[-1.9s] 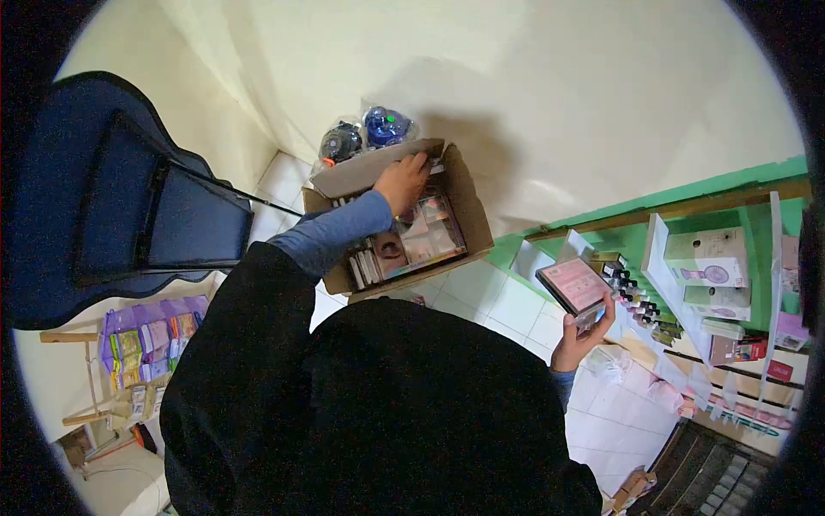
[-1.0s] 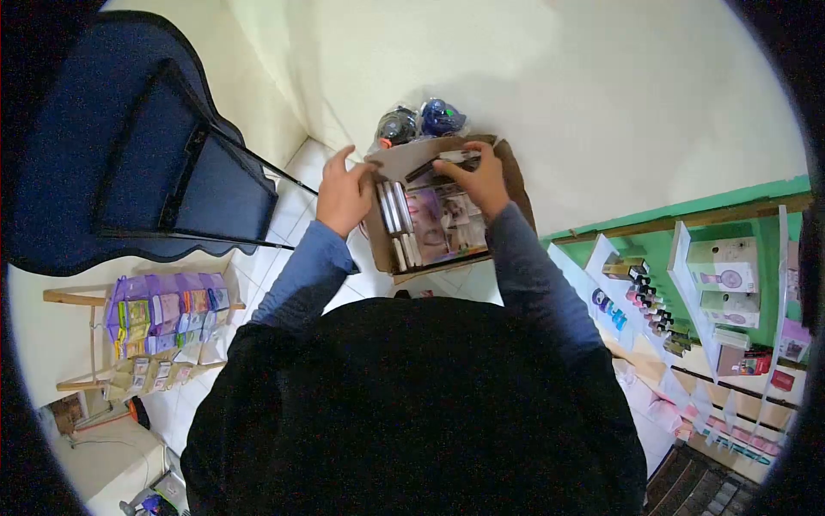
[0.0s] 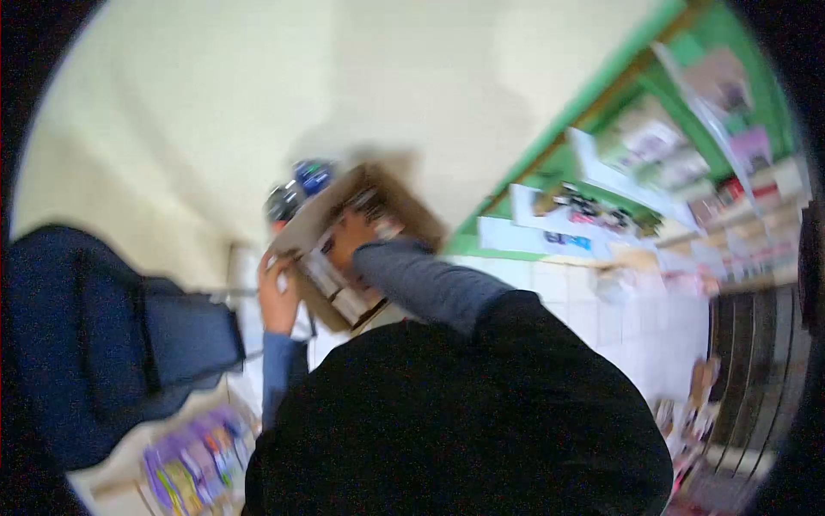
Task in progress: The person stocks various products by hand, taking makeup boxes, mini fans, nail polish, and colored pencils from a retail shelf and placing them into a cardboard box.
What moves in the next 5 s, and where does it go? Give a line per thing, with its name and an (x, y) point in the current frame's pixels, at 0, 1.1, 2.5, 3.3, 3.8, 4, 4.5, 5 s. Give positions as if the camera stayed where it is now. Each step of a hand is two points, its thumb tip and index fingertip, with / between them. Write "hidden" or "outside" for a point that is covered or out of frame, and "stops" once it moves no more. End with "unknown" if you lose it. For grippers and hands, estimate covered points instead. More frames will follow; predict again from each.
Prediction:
cream-white makeup box: hidden (691, 192) (343, 244) (326, 256) (308, 266) (305, 274) stops
left hand: (288, 275)/(287, 262) (452, 250)/(444, 221) (318, 310)/(305, 296) (321, 313)/(311, 301) (321, 315)/(311, 302) (319, 314)/(308, 300) (315, 298)/(287, 279) (391, 254)/(365, 226)
right hand: (337, 249)/(339, 225) (718, 213)/(723, 189) (349, 239)/(352, 224) (333, 268)/(338, 245) (314, 298)/(313, 262) (323, 305)/(318, 273) (342, 285)/(338, 254) (677, 234)/(676, 211)

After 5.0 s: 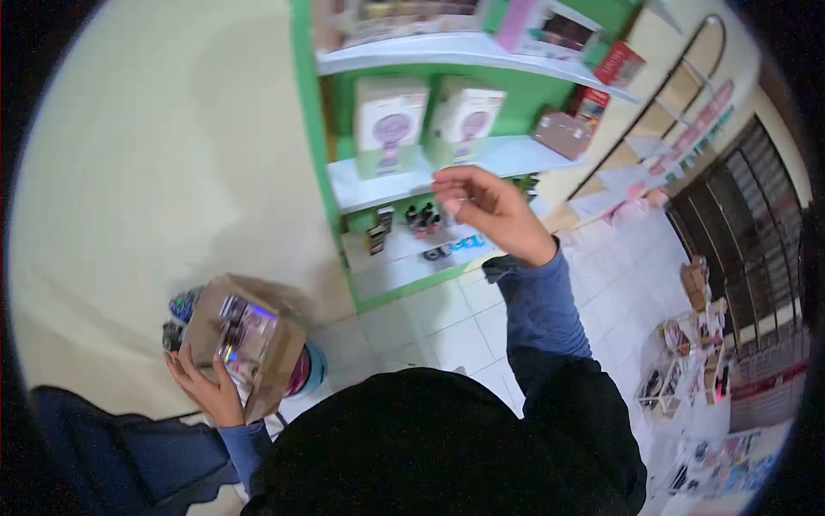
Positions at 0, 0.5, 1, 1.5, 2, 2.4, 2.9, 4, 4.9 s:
brown makeup box: (562, 134) (560, 133) (560, 134) (553, 207) (241, 338) (217, 364) (214, 367) (225, 374) (217, 375)
left hand: (214, 357)/(185, 343) (357, 313)/(343, 286) (465, 229)/(478, 199) (280, 304)/(266, 288) (195, 388)/(174, 380) (208, 395)/(179, 379) (207, 393)/(183, 373) (226, 378)/(209, 365) (370, 267)/(362, 240)
right hand: (448, 208)/(437, 181) (578, 143)/(592, 124) (573, 143)/(586, 134) (580, 214)/(590, 186) (240, 338)/(225, 317) (209, 369)/(195, 353) (221, 394)/(207, 362) (343, 303)/(337, 288) (402, 219)/(392, 205)

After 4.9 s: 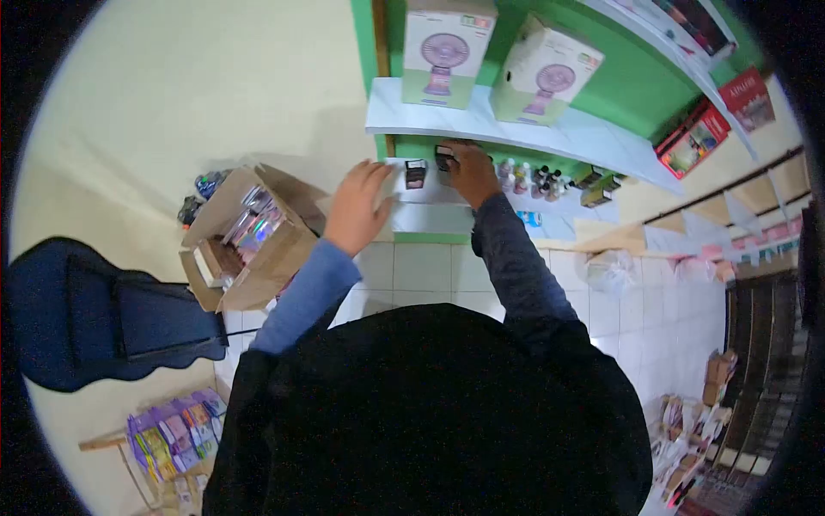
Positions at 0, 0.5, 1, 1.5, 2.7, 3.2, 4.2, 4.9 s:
small black and gold box: (415, 174) (389, 185) (239, 253) (218, 244) (218, 227) (220, 226) hidden hidden
small black and gold box: (446, 157) (412, 197) (237, 232) (220, 229) (226, 222) (227, 222) (212, 223) hidden
left hand: (388, 201)/(388, 168) (388, 195)/(381, 177) (234, 241)/(226, 229) (209, 234)/(208, 228) (213, 233)/(214, 225) (214, 232)/(216, 225) (202, 236)/(205, 228) (379, 256)/(386, 242)
right hand: (450, 162)/(445, 144) (423, 194)/(419, 172) (234, 216)/(232, 195) (211, 239)/(216, 224) (230, 218)/(229, 214) (231, 217)/(227, 214) (236, 210)/(230, 197) (599, 223)/(610, 205)

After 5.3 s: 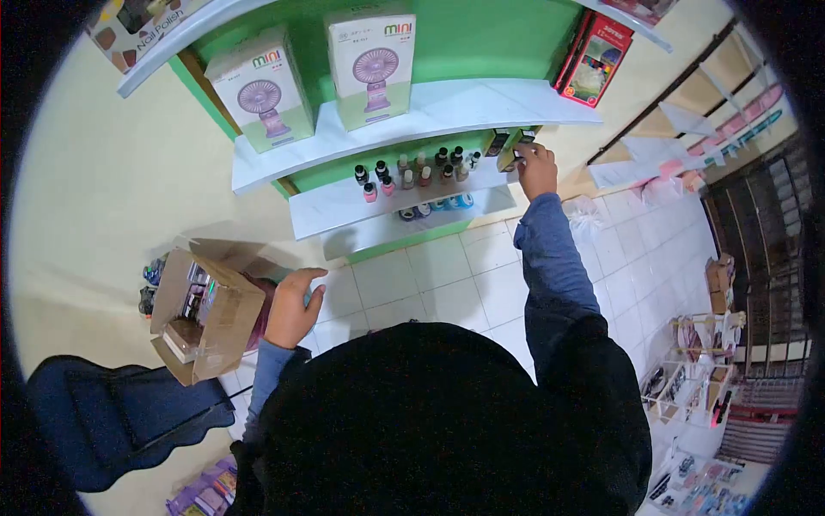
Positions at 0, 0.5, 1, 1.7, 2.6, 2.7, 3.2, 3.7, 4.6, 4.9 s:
small black and gold box: (511, 156) (494, 199) (438, 225) (287, 268) (178, 288) (180, 286) (186, 288) (184, 290) (196, 289) (197, 288)
small black and gold box: (496, 142) (496, 142) (496, 142) (512, 150) (253, 236) (239, 243) (218, 255) (207, 265) (201, 277) (182, 280)
left hand: (321, 291)/(322, 275) (438, 237)/(443, 200) (442, 239)/(441, 209) (294, 277)/(283, 255) (180, 294)/(173, 279) (181, 293)/(176, 276) (187, 291)/(181, 280) (187, 293)/(178, 284) (212, 307)/(207, 298) (218, 314)/(217, 307)
right hand: (520, 165)/(518, 143) (500, 201)/(497, 183) (488, 191)/(489, 167) (517, 155)/(522, 138) (267, 235)/(264, 215) (253, 243)/(250, 223) (229, 258)/(227, 239) (216, 266)/(213, 248) (210, 278)/(203, 260) (190, 281)/(180, 264)

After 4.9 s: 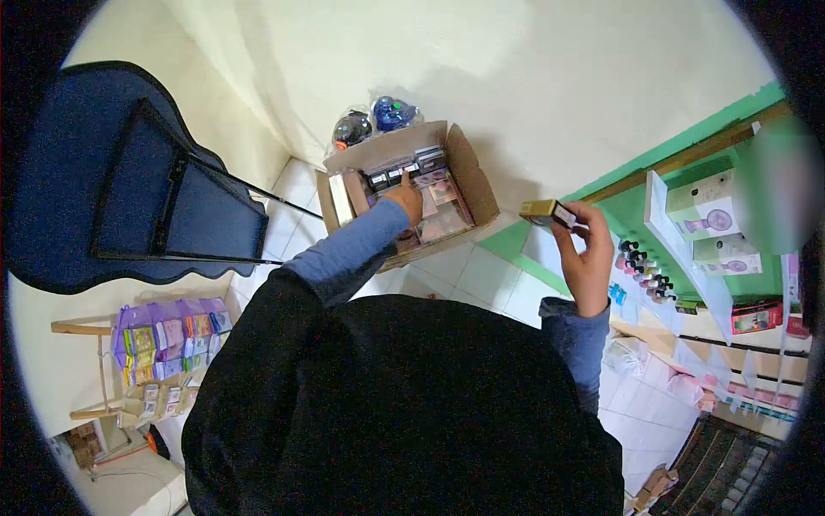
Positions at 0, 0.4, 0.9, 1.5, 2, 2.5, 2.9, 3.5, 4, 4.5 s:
small black and gold box: (548, 214) (426, 167) (383, 171) (386, 171) (381, 164) stops
small black and gold box: (687, 307) (687, 307) (687, 307) (687, 307) (687, 307) (687, 307) (687, 310) (676, 344) (559, 268) (412, 192)
left hand: (410, 212)/(409, 202) (376, 214)/(370, 206) (349, 214)/(344, 200) (358, 216)/(352, 205) (478, 256)/(483, 237) (559, 301)/(562, 290) (572, 313)/(574, 303) (574, 316)/(581, 299) (544, 303)/(546, 270) (411, 218)/(406, 209)
right hand: (557, 226)/(569, 206) (433, 167)/(429, 144) (403, 169)/(403, 155) (408, 168)/(409, 154) (543, 220)/(543, 211) (673, 322)/(684, 318) (686, 317)/(698, 306) (677, 342)/(685, 340) (564, 281)/(571, 257) (427, 217)/(423, 190)

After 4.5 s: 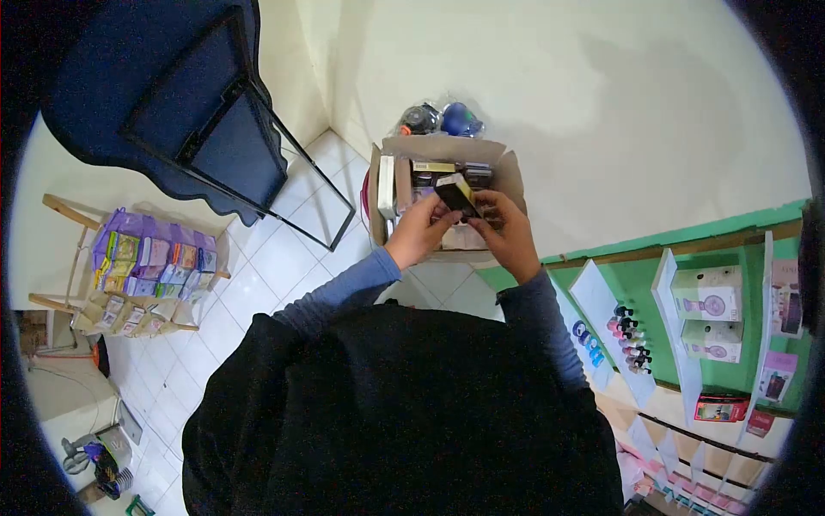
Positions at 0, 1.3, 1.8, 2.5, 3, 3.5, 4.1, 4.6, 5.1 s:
small black and gold box: (458, 197) (425, 164) stops
bunch of pink nail polish bottles: (621, 322) (621, 322) (622, 319) (618, 317) (521, 228) (424, 191) (426, 186) (433, 189) (433, 189)
bunch of pale nail polish bottles: (632, 343) (632, 343) (632, 343) (632, 343) (632, 343) (632, 343) (632, 343) (632, 343) (622, 324)
left hand: (456, 219)/(452, 210) (492, 248)/(500, 234) (547, 315)/(554, 304) (503, 304)/(507, 288) (436, 258)/(438, 233) (422, 245)/(426, 218) (421, 242)/(423, 214) (471, 253)/(478, 234) (546, 324)/(560, 306)
right hand: (473, 222)/(477, 197) (572, 268)/(582, 256) (626, 331)/(637, 325) (624, 317)/(628, 313) (533, 230)/(533, 215) (427, 186)/(423, 181) (435, 181)/(433, 175) (579, 271)/(580, 267) (631, 336)/(644, 333)

